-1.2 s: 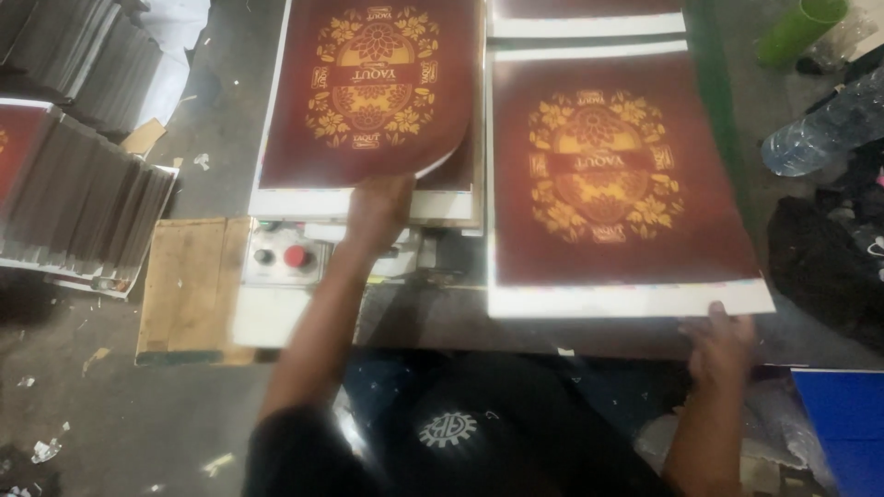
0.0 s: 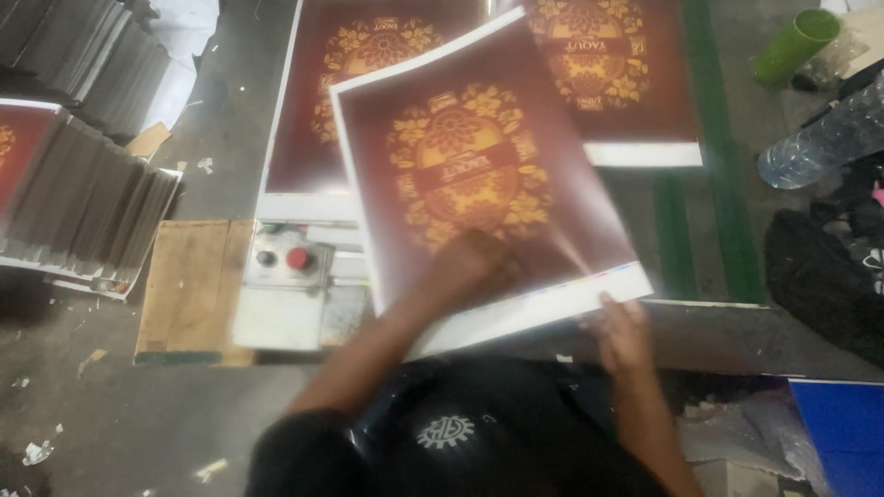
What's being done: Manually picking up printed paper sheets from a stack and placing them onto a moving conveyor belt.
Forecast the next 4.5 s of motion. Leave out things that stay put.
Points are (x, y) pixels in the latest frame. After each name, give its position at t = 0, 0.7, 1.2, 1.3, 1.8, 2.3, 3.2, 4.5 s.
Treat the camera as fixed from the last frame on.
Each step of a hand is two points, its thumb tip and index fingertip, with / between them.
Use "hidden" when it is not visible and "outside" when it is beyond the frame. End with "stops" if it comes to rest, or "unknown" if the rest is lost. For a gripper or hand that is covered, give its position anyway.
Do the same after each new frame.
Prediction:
red printed sheet with gold emblem: (463, 173) (617, 187) (608, 166) (605, 159) (611, 79) (611, 79) (611, 79) hidden
red printed sheet with gold emblem: (370, 58) (370, 58) (384, 84) (385, 91) (428, 145) (472, 171) (617, 184) (593, 49)
red printed sheet with gold emblem: hidden hidden hidden hidden (387, 36) (387, 36) (382, 84) (442, 171)
left hand: (515, 269)/(503, 270) (439, 224)/(432, 192) (410, 193)/(414, 191) (408, 196)/(410, 200) (487, 263)/(477, 267) (521, 288)/(515, 283) (418, 209)/(419, 215) (554, 313)/(537, 306)
right hand: (604, 294)/(599, 292) (740, 337)/(742, 322) (708, 302)/(706, 295) (702, 287)/(699, 283) (618, 279)/(622, 267) (595, 296)/(593, 302) (729, 334)/(732, 323) (528, 320)/(526, 310)

